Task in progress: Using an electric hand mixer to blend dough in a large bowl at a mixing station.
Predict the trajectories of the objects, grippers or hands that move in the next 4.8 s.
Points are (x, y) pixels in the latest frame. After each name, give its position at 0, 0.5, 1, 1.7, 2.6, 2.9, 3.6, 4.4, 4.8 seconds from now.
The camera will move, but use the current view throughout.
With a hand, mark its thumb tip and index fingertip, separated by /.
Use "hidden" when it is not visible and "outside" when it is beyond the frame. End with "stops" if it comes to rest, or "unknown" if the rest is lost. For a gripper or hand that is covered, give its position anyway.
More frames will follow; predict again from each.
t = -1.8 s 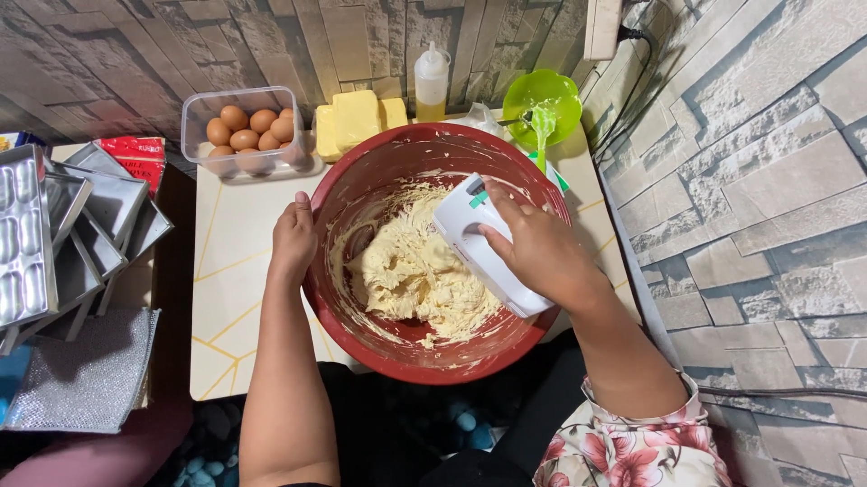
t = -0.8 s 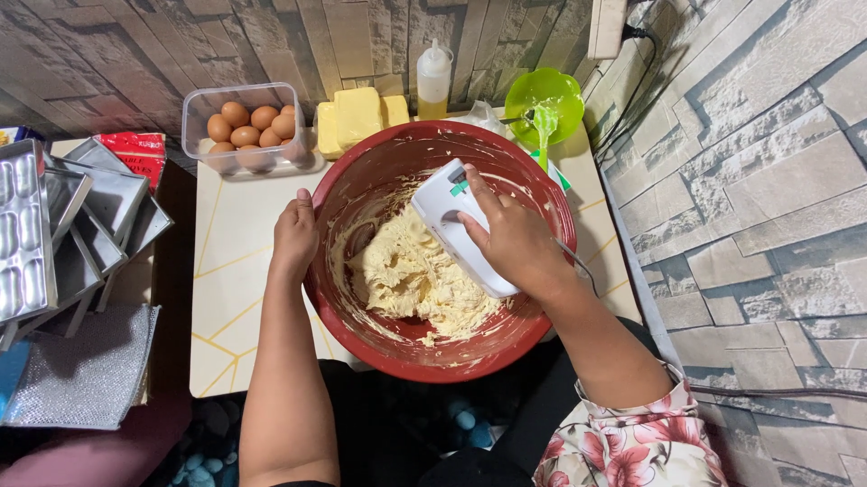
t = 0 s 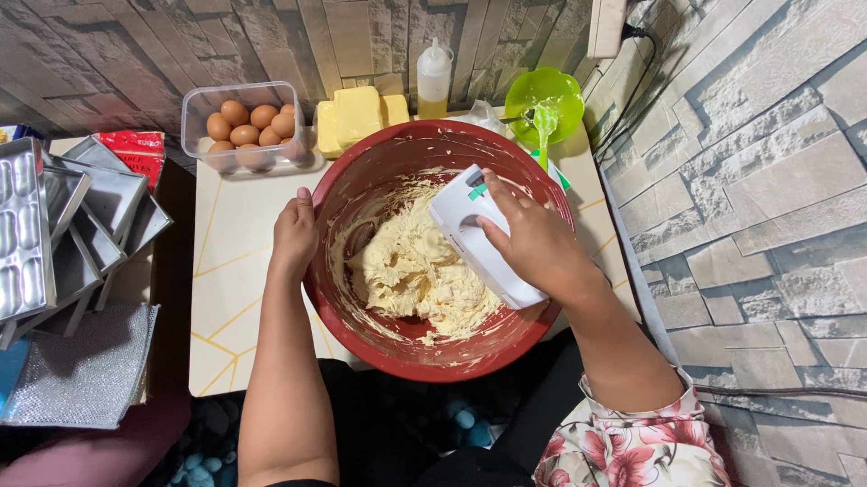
white electric hand mixer: (488, 235) (519, 247) (494, 244) (467, 211) (500, 218) (507, 222) (498, 215) (495, 190) (490, 191)
left hand: (299, 188)/(317, 211) (299, 188)/(317, 212) (302, 188)/(317, 213) (307, 182)/(321, 204) (303, 181)/(320, 206) (303, 181)/(320, 206) (339, 187)/(330, 183) (578, 414)/(591, 364) (589, 430)/(583, 428)
right hand: (482, 220)/(485, 174) (515, 229)/(512, 188) (483, 229)/(479, 182) (462, 201)/(461, 155) (500, 195)/(500, 156) (505, 202)/(502, 162) (490, 193)/(491, 153) (480, 155)/(481, 118) (472, 160)/(479, 119)

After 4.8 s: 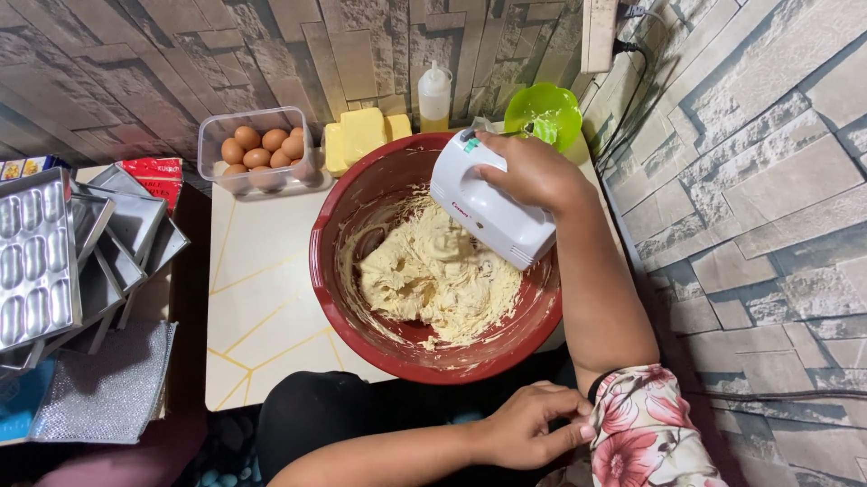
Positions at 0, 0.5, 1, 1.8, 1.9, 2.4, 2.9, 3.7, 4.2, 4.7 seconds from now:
white electric hand mixer: (489, 199) (485, 211) (499, 230) (516, 241) (521, 242) (511, 234) (472, 224) (451, 228) (472, 230) (507, 241)
left hand: (594, 429)/(588, 428) outside/(603, 482) (367, 215)/(371, 191) (314, 201)/(320, 209) (312, 203)/(321, 211) stops
right hand: (470, 171)/(477, 132) (475, 189)/(481, 145) (498, 219)/(499, 176) (511, 222)/(508, 183) (515, 220)/(512, 183) (508, 217)/(506, 177) (465, 213)/(465, 166) (448, 223)/(448, 172) (471, 216)/(469, 171) (500, 223)/(494, 181)

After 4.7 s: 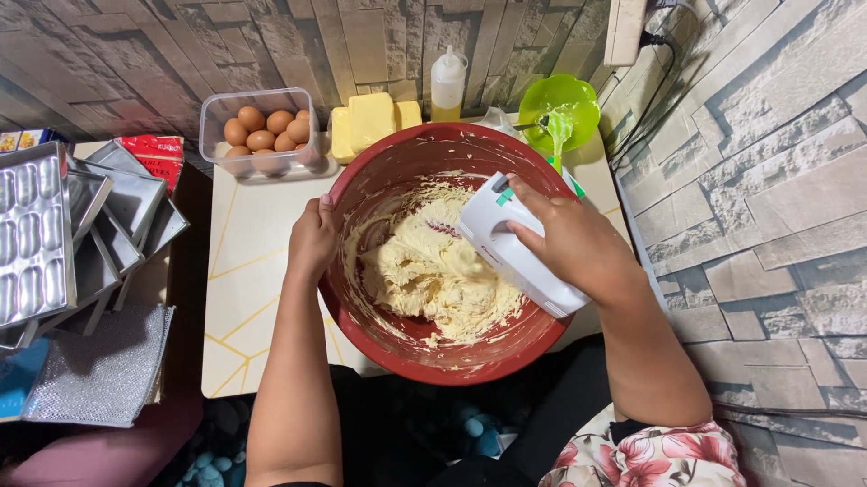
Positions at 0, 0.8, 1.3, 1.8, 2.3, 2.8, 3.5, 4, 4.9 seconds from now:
white electric hand mixer: (519, 245) (530, 237) (512, 232) (498, 225) (492, 224) (477, 220) (489, 224) (502, 223) (496, 229)
left hand: (322, 194)/(330, 206) (323, 194)/(330, 207) (320, 221)/(309, 221) (317, 239)/(315, 224) (310, 213)/(314, 192) (312, 213)/(314, 192) (312, 214)/(314, 193) (314, 215)/(315, 194) (301, 207)/(311, 195)
right hand: (513, 226)/(509, 181) (525, 220)/(523, 176) (506, 215)/(509, 172) (497, 213)/(502, 169) (491, 215)/(494, 170) (476, 211)/(480, 161) (487, 215)/(490, 168) (496, 210)/(499, 167) (488, 215)/(491, 169)

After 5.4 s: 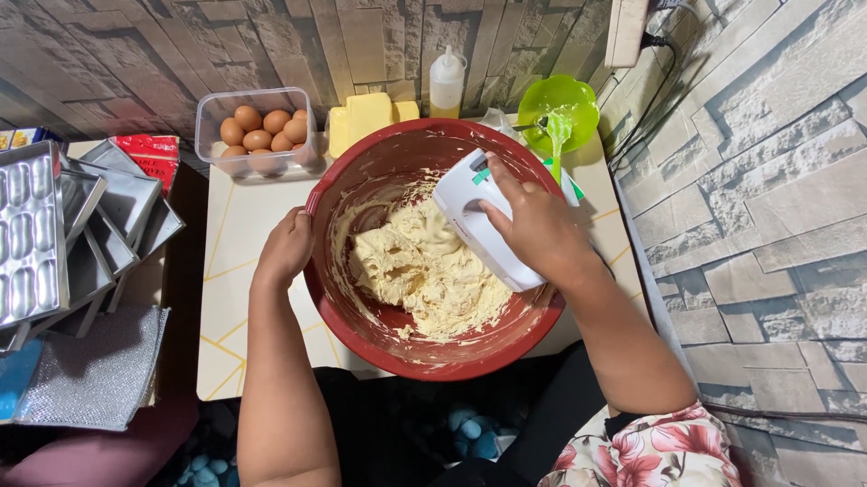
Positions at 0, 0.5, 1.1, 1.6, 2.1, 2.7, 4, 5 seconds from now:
white electric hand mixer: (488, 219) (467, 217) (470, 221) (502, 223) (491, 220) (471, 216) (500, 227) (498, 226)
right hand: (485, 207)/(490, 163) (465, 210)/(471, 161) (467, 210)/(471, 159) (500, 208)/(504, 162) (487, 207)/(493, 162) (470, 208)/(475, 159) (496, 210)/(502, 164) (514, 224)/(527, 202)

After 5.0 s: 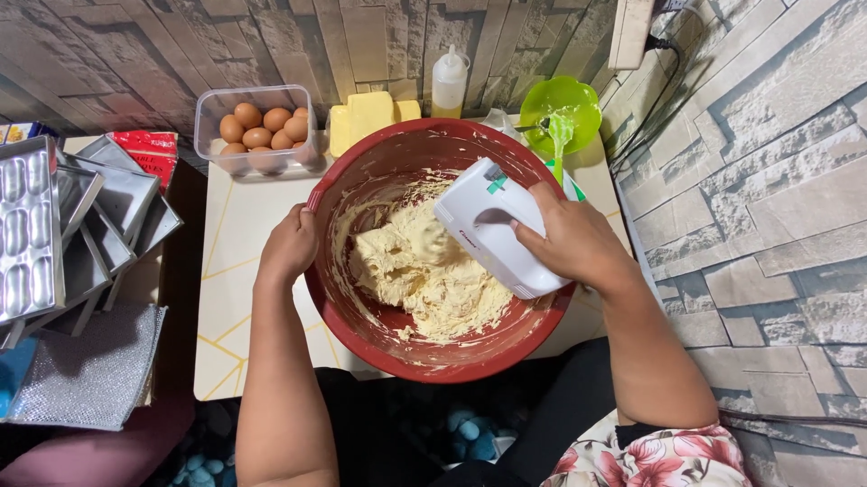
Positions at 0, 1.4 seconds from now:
white electric hand mixer: (500, 227) (485, 216)
right hand: (516, 226)/(530, 204) (486, 208)/(496, 161)

